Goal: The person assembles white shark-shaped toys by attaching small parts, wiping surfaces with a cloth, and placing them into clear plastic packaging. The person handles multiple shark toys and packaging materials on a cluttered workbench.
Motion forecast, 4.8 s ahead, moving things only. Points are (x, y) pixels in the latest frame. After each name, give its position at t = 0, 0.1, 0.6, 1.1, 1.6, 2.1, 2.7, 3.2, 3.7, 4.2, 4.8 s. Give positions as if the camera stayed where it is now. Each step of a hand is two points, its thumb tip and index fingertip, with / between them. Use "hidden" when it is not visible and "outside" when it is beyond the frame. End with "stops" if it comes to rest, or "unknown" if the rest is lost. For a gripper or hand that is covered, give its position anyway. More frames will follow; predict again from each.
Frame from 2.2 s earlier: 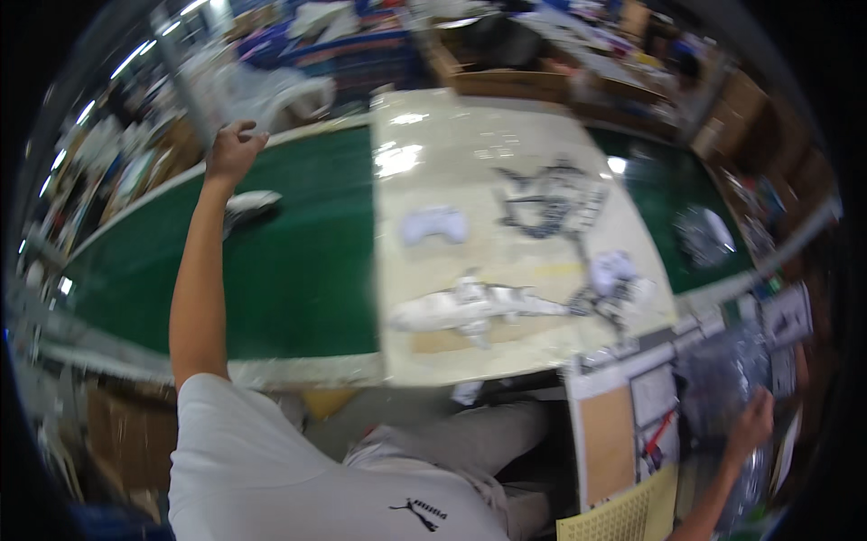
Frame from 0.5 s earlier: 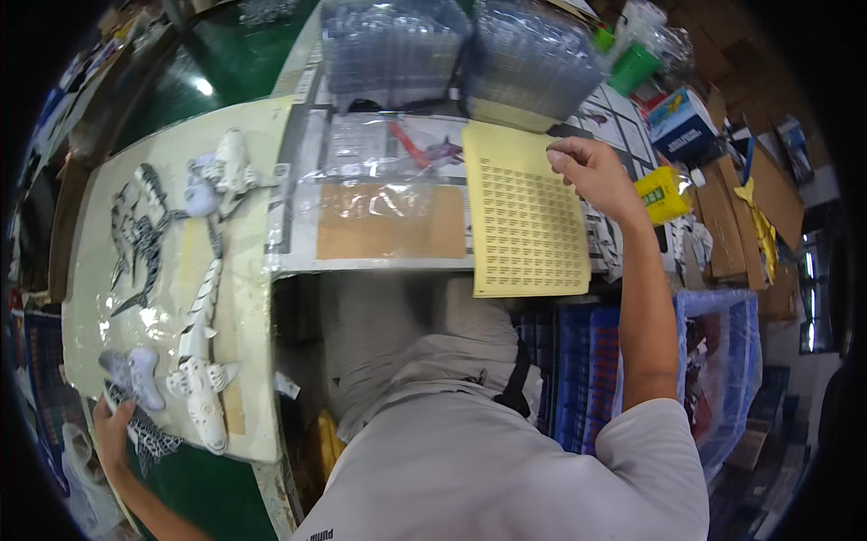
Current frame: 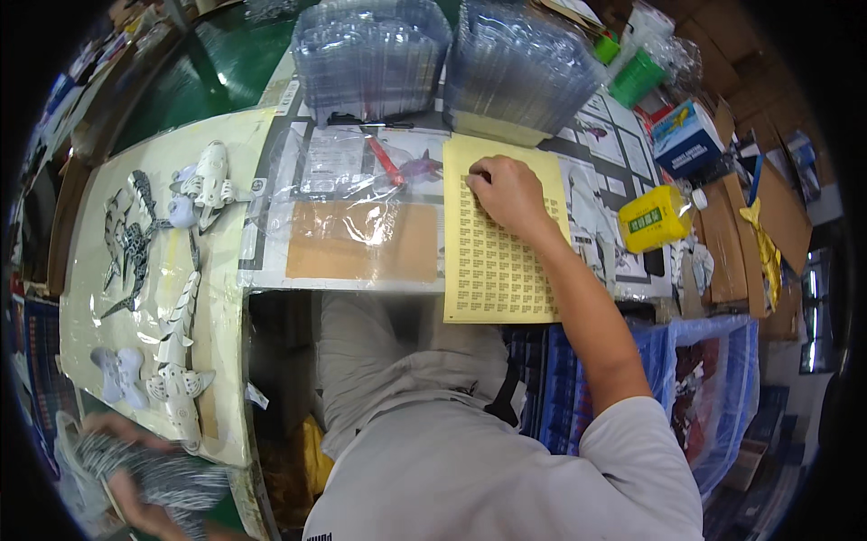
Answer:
white toy shark body with patterned back: (160, 476) (254, 436) (353, 377) (467, 277) (459, 281) (446, 284) (420, 285) (289, 352) (264, 351) (168, 346) (224, 342)
segmented toy shark tail: (142, 193) (142, 193) (142, 193) (142, 193) (142, 193) (142, 193) (142, 193) (142, 193) (139, 156) (302, 263) (366, 302)
left hand: (127, 465)/(106, 418) (222, 409)/(198, 380) (362, 410)/(346, 326) (495, 294)/(472, 246) (485, 314)/(459, 244) (477, 321)/(442, 250) (441, 332)/(403, 263) (277, 367)/(267, 313) (266, 377)/(249, 321) (154, 364)/(157, 324) (203, 374)/(192, 305)
right hand: (476, 177)/(478, 176) (472, 178)/(474, 178) (472, 182)/(474, 183) (482, 170)/(484, 178) (487, 229)/(480, 240) (464, 252)/(465, 248) (408, 274)/(412, 225) (145, 185)/(155, 171) (116, 159)/(136, 135) (297, 295)/(289, 241) (347, 342)/(329, 286)

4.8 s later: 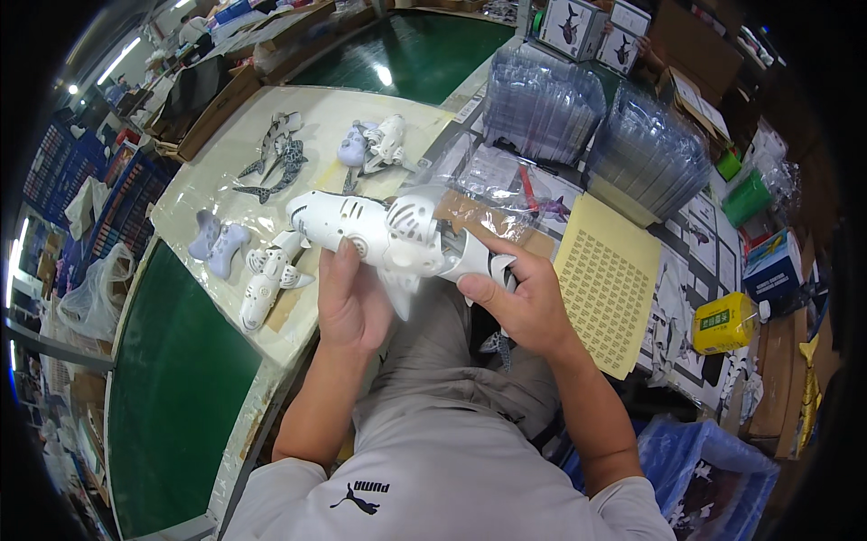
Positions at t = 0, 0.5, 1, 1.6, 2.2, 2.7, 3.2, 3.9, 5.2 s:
white toy shark body with patterned back: (373, 233) (381, 230) (315, 241) (392, 324) (422, 299) hidden hidden (493, 202) (493, 202)
segmented toy shark tail: (485, 268) (485, 261) (289, 120) (478, 282) (548, 285) (503, 157) (500, 194) hidden (517, 192)
clear plastic blister lid: hidden hidden hidden hidden hidden hidden hidden (653, 134) (501, 190)
left hand: (340, 244)/(354, 201) (358, 240)/(362, 203) (379, 273)/(379, 215) (420, 352)/(447, 258) (414, 301)/(450, 256) (493, 263)/(485, 229) (480, 204)/(485, 169) (583, 194)/(606, 180) (434, 143)/(424, 130)
right hand: (460, 285)/(464, 244) (465, 274)/(473, 237) (603, 196)/(583, 188) (507, 288)/(501, 248) (557, 273)/(512, 286) (517, 191)/(518, 156) (507, 212)/(506, 181) (650, 142)/(660, 154) (601, 152)/(594, 136)

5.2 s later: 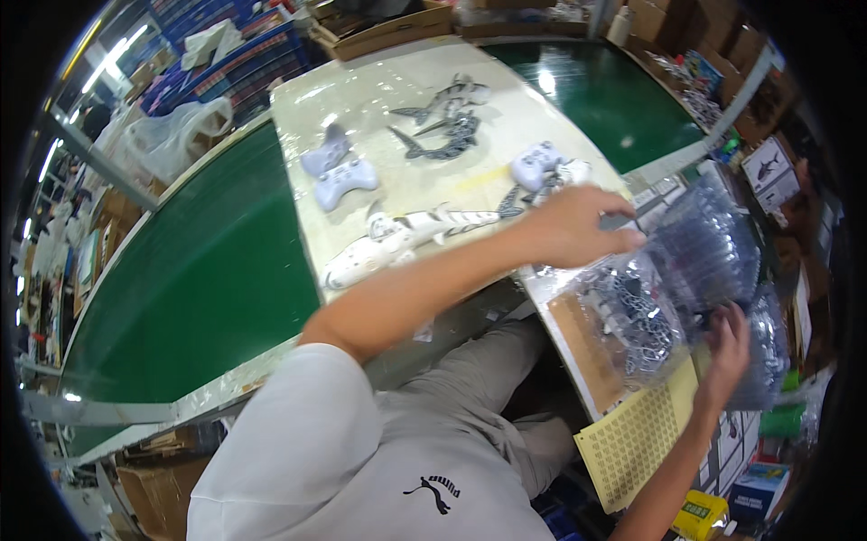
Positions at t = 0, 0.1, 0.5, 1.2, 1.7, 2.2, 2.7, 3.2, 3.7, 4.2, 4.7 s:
white game controller: (345, 183) (345, 183) (359, 166) (605, 350) (620, 461) (638, 429) (650, 456) (663, 453) (652, 469) (654, 466) (660, 467)
grey wiping cloth: (665, 494) (665, 494) (665, 494) (665, 494) (665, 494) (656, 505) (644, 508) (683, 487) (670, 484) (642, 488) (657, 494)
left hand: (624, 237)/(615, 209) (499, 157)/(503, 133) (364, 185)/(355, 151) (594, 369)/(609, 313) (632, 464)/(633, 445) (654, 397)/(648, 419) (667, 437)/(659, 448) (682, 432)/(676, 450) (676, 436)/(670, 454) (673, 449)/(669, 455) (680, 449)/(673, 454)
right hand: (725, 329)/(727, 308) (737, 361)/(738, 347) (685, 350)/(680, 354) (653, 359)/(616, 339) (651, 457)/(641, 437) (680, 505)/(678, 505) (655, 510)/(660, 509) (688, 490)/(690, 487) (683, 484)/(678, 480) (682, 474)/(668, 472) (679, 488)/(682, 476)

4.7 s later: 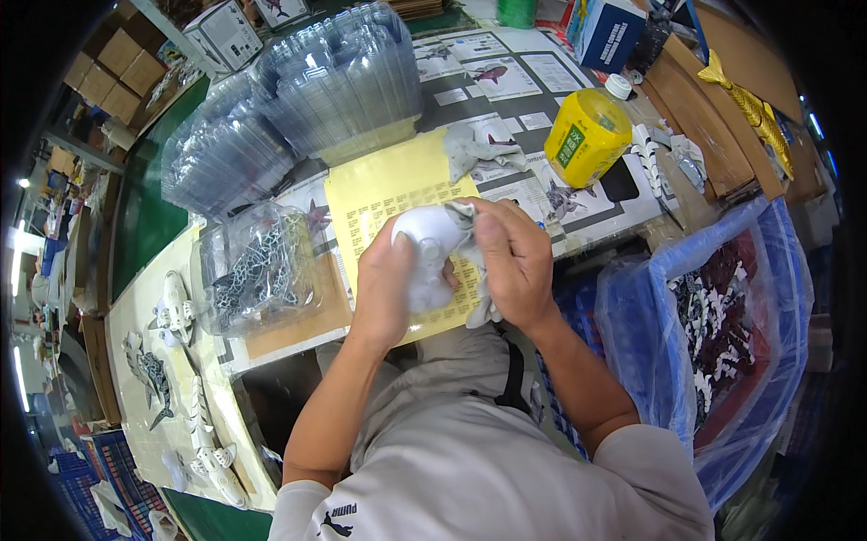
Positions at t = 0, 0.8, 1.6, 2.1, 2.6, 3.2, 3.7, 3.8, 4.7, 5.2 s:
white game controller: (428, 254) (425, 266) (413, 268) (394, 235) (396, 241) (410, 266) (412, 255) (414, 254) (424, 249) (421, 256)
grey wiping cloth: (474, 257) (472, 264) (473, 267) (465, 281) (496, 243) (444, 249) (454, 192) (375, 225) (530, 231) (506, 247)
left hand: (400, 227)/(433, 215) (409, 242)/(435, 225) (365, 225)/(427, 228) (346, 217)/(394, 202) (352, 227)/(403, 214) (366, 241)/(414, 234) (429, 279)/(407, 234) (435, 291)/(409, 242) (422, 285)/(402, 241) (421, 288)/(406, 233)
right hand: (467, 225)/(464, 206) (460, 209)/(450, 219) (453, 201)/(441, 220) (449, 243)/(439, 243) (480, 194)/(470, 206) (412, 213)/(419, 224) (410, 185)/(420, 193) (375, 212)/(402, 212) (523, 159)/(494, 174) (476, 198)/(459, 198)

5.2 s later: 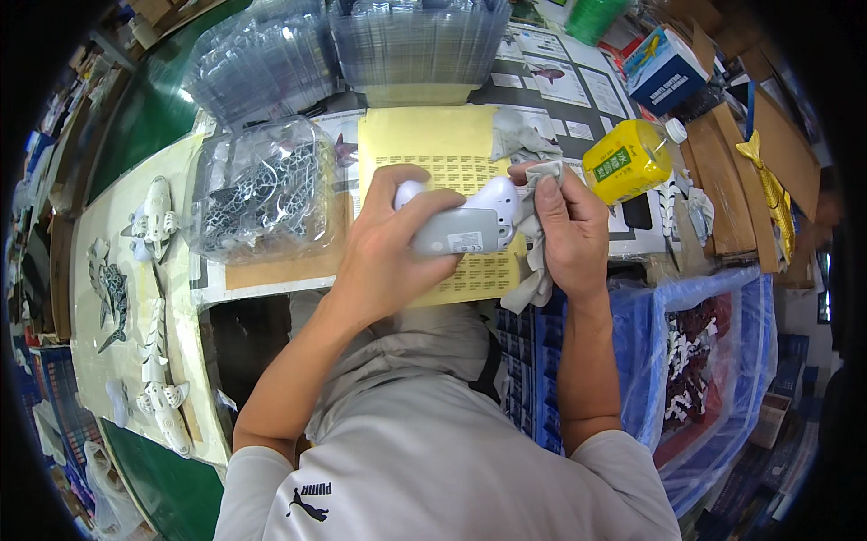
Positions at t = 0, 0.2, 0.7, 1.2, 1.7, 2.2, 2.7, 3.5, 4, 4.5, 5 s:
white game controller: (458, 220) (456, 224) (457, 233) (437, 240) (420, 216) (425, 195) (420, 233) (405, 259) (410, 267) (409, 266) (323, 290)
grey wiping cloth: (536, 237) (519, 233) (480, 198) (445, 194) (559, 173) (569, 193) (578, 214) stops
grey wiping cloth: (522, 138) (522, 138) (522, 138) (522, 138) (522, 138) (487, 143) (485, 136) (464, 214) (467, 222) (462, 221) (432, 218)
left hand: (446, 253)/(453, 192) (453, 259)/(440, 165) (456, 268)/(432, 152) (439, 266)/(414, 142) (415, 255)/(383, 155) (437, 232)/(384, 128) (424, 272)/(368, 156) (389, 260)/(394, 202) (394, 264)/(401, 211) (400, 287)/(403, 223) (323, 251)/(374, 247)
right hand: (536, 180)/(513, 175) (505, 193)/(496, 179) (474, 214)/(471, 191) (419, 228)/(444, 204) (551, 153)/(570, 153) (481, 129)/(488, 124) (474, 130)/(472, 129) (443, 205)/(446, 196) (449, 212)/(452, 208) (443, 211)/(445, 211) (407, 196)/(410, 182)

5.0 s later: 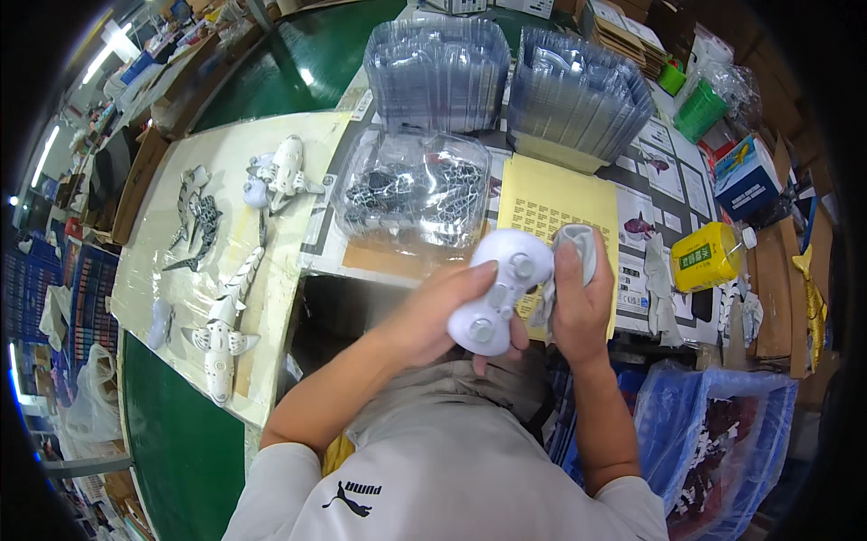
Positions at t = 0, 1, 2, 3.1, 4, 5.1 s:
white toy shark body with patterned back: (406, 200) (343, 205) (266, 67) (266, 67) hidden hidden
segmented toy shark tail: (452, 179) (363, 174) hidden hidden hidden hidden
white game controller: (499, 289) (411, 155) (264, 46) (264, 46) hidden hidden
clear plastic blister tray: (413, 193) (364, 190) (265, 65) (265, 65) hidden hidden
clear plastic blister lid: (415, 180) (358, 175) (262, 61) (262, 61) hidden hidden
clear plastic blister tray: hidden hidden (386, 67) (375, 67) (346, 223) (346, 223)
grey wiping cloth: (569, 264) (605, 219) (605, 219) (605, 219) (605, 219) hidden
white toy shark body with patterned back: (221, 352) (221, 352) (221, 352) (216, 382) (375, 327) hidden
segmented toy shark tail: (241, 281) (241, 281) (241, 281) (215, 290) (452, 252) (420, 193)
left hand: (495, 260)/(522, 272) (305, 178)/(308, 157) (238, 94)/(234, 102) (203, 387)/(211, 326) (381, 338)/(396, 268) (383, 210)/(379, 172)
right hand: (563, 240)/(556, 229) (430, 142)/(443, 114) (442, 57)/(479, 58) outside/(434, 4) (436, 263)/(433, 246) (430, 202)/(428, 175)

